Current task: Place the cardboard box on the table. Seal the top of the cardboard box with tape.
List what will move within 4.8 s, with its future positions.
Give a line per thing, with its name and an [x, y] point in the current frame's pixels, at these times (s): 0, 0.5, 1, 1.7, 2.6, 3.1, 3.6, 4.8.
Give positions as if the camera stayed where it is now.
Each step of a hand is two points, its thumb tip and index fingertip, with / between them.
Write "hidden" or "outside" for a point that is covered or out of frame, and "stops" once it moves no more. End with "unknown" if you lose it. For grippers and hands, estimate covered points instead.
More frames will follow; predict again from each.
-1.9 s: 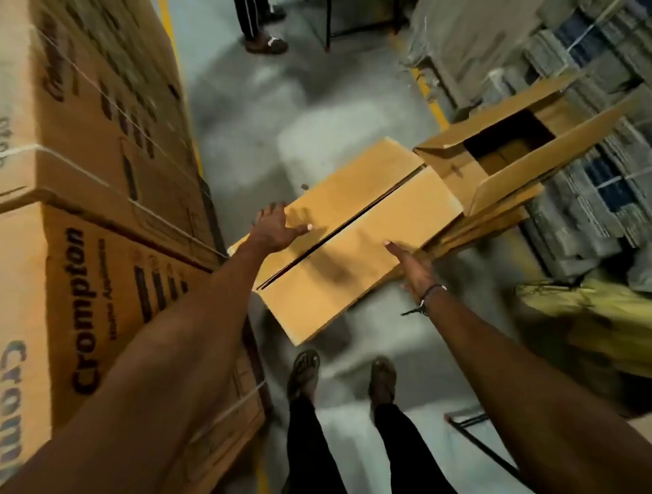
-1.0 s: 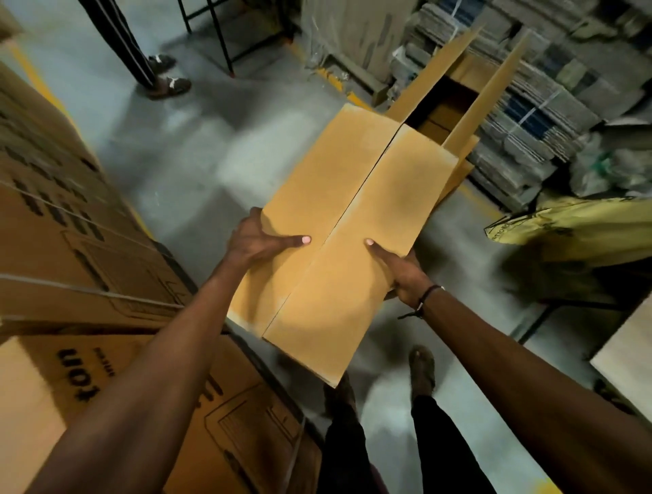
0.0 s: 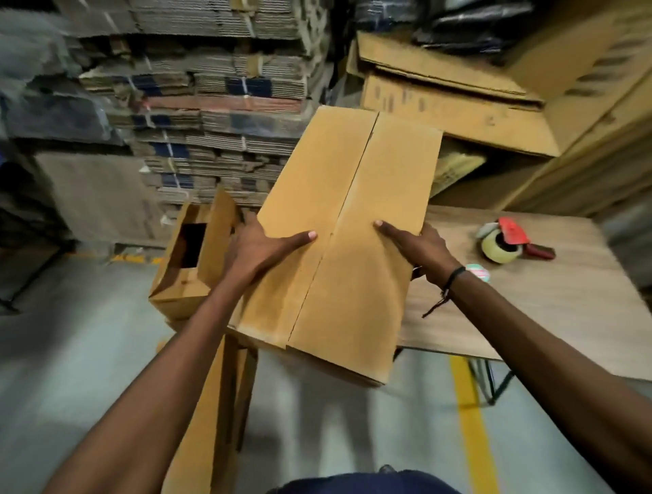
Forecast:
plain closed cardboard box: [336, 239] [482, 248] [547, 253] [555, 255] [497, 249] [475, 241] [490, 252] [483, 239]
left hand: [314, 231]/[261, 217] [455, 235]/[405, 208] [521, 238]/[492, 204] [530, 241]/[510, 201] [409, 221]/[381, 204] [394, 208]/[372, 191] [418, 211]/[400, 199] [560, 245]/[558, 228]
right hand: [379, 220]/[400, 222] [525, 249]/[539, 262] [565, 279]/[596, 314] [650, 275]/outside [594, 233]/[623, 213] [565, 240]/[604, 227] [579, 258]/[618, 252] [577, 235]/[577, 225]

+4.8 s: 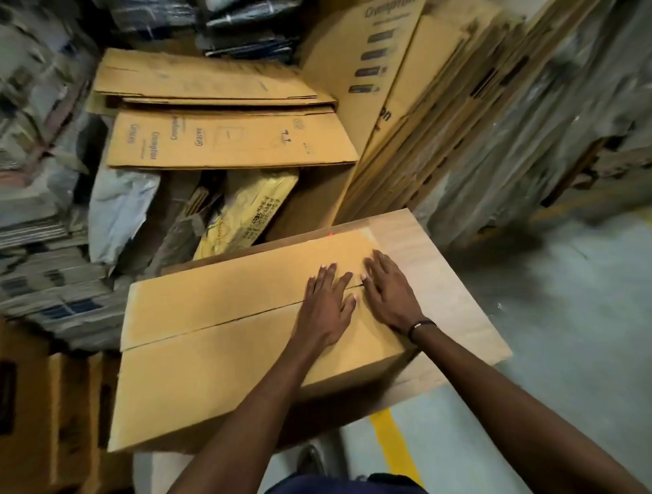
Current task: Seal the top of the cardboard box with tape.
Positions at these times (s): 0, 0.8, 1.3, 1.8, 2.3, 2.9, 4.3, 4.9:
plain closed cardboard box: [260, 331] [274, 317] [279, 320] stops
red and black tape dispenser with clear tape roll: [332, 243] [332, 243] [330, 246] [356, 220] [349, 172] [257, 221] [192, 287] [179, 303]
left hand: [353, 294]/[350, 269] [367, 249]/[352, 235] [366, 246]/[354, 234] [368, 243]/[354, 234] [347, 231]/[350, 227] [257, 272]/[267, 263] [86, 340]/[90, 344] [102, 340]/[102, 345]
right hand: [365, 275]/[368, 256] [369, 259]/[367, 249] [355, 270]/[352, 266] [369, 219]/[381, 239] [373, 169]/[373, 204] [274, 223]/[271, 251] [219, 284]/[237, 309] [206, 295]/[228, 314]

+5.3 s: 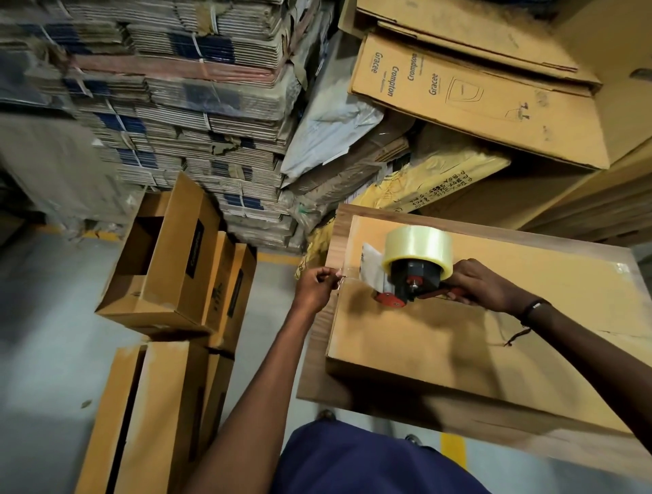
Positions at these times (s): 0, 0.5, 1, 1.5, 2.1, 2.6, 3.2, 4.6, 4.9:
plain closed cardboard box: [487, 321] [487, 321] [508, 327] [509, 326] [506, 331] [500, 323] [517, 327] [556, 323] [555, 320]
red and black tape dispenser with clear tape roll: [416, 269] [412, 263] [423, 262] [512, 277] [504, 284] [522, 293] [606, 304] outside outside
left hand: [338, 274]/[339, 278] [320, 277]/[327, 269] [356, 263]/[349, 273] [360, 267]/[343, 251] [435, 302]/[412, 266] [486, 327]/[470, 285] [571, 344]/[562, 301] outside outside
right hand: [439, 276]/[451, 300] [442, 270]/[448, 289] [454, 266]/[463, 293] [557, 286]/[548, 311] [543, 284]/[557, 315] [562, 294]/[585, 325] outside outside outside

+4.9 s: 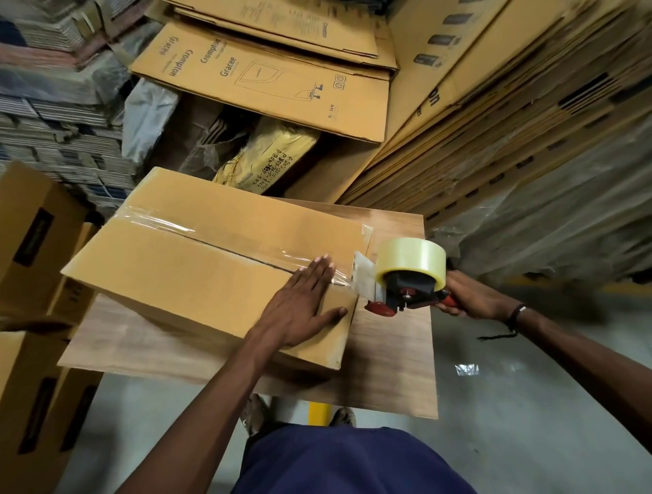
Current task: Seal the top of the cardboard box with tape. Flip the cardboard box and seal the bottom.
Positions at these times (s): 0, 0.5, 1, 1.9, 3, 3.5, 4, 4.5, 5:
plain closed cardboard box: [226, 263] [226, 258] [231, 254] [231, 254] [231, 254] [231, 254] [223, 252] [218, 251] [202, 280]
red and black tape dispenser with clear tape roll: [407, 278] [394, 280] [390, 276] [405, 284] [407, 303] [402, 303] [399, 314] stops
left hand: [344, 308]/[332, 261] [353, 276]/[355, 281] [403, 231]/[377, 252] [417, 240]/[376, 267] [355, 289]/[359, 261] [352, 290]/[356, 257] [334, 278]/[346, 252] [324, 237]/[327, 207] [305, 238]/[294, 211]
right hand: [429, 278]/[450, 308] [425, 275]/[441, 306] [419, 271]/[437, 295] [434, 273]/[451, 316] [407, 337]/[405, 349] [412, 319]/[421, 311] [340, 278]/[370, 263] [346, 272]/[372, 271] [340, 252]/[353, 258]

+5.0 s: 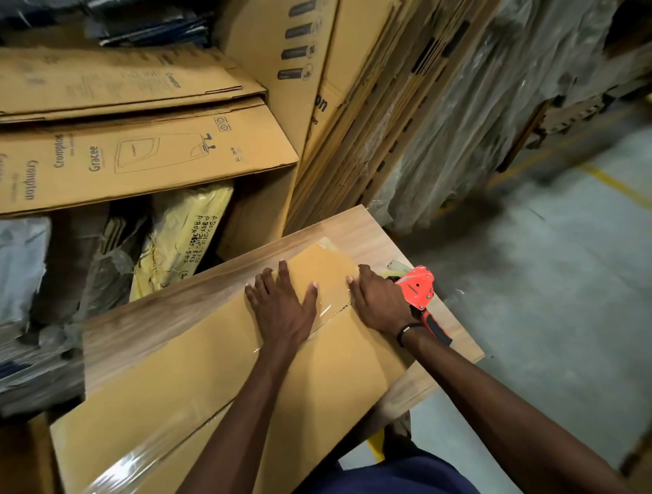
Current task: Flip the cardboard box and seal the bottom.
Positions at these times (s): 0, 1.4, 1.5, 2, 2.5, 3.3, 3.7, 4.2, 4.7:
plain closed cardboard box: [234, 392] [256, 377] [253, 377] [246, 377] stops
red and black tape dispenser with clear tape roll: [418, 295] [408, 257] [410, 242] [377, 200] [352, 213] [365, 219] [400, 230] [385, 245] [382, 250]
left hand: [313, 284]/[281, 265] [363, 255]/[365, 249] [357, 249]/[358, 243] [340, 230]/[352, 229] [298, 243]/[316, 237] [315, 252]/[317, 240] [315, 221]/[311, 221] [319, 223]/[320, 222] [304, 231]/[308, 228]
right hand: [352, 276]/[360, 274] [424, 275]/[422, 282] [427, 266]/[418, 271] [394, 237]/[403, 239] [370, 248]/[369, 260] [370, 236]/[384, 264] [403, 244]/[403, 274] [390, 259]/[374, 273] [383, 264]/[385, 292]

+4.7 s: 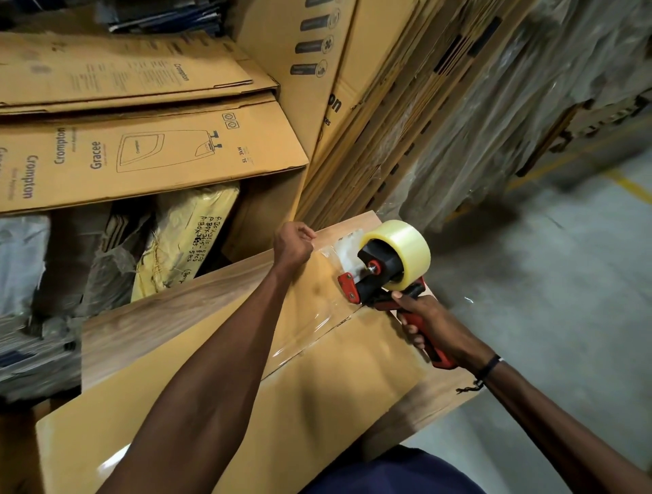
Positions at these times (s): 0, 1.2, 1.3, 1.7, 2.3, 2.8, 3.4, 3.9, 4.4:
plain closed cardboard box: [239, 392] [231, 392] [231, 392] [226, 401] [233, 414] [235, 414] [244, 440] [238, 424] [246, 413]
red and black tape dispenser with clear tape roll: [392, 275] [444, 330] [443, 331] [447, 345] [498, 402] [490, 416] [481, 387] [469, 369] [471, 370]
left hand: [310, 243]/[314, 240] [379, 313]/[380, 284] [383, 329]/[383, 294] [383, 333]/[381, 298] [383, 332]/[383, 296] [386, 335]/[387, 298] [437, 379]/[428, 363] [424, 384]/[423, 339] [448, 408]/[426, 339]
right hand: [393, 293]/[394, 320] [444, 347]/[423, 365] [444, 351]/[421, 359] [449, 369]/[430, 374] [500, 443]/[468, 433] [503, 447]/[483, 456] [492, 442]/[476, 430] [495, 426]/[493, 435] [498, 428]/[512, 429]

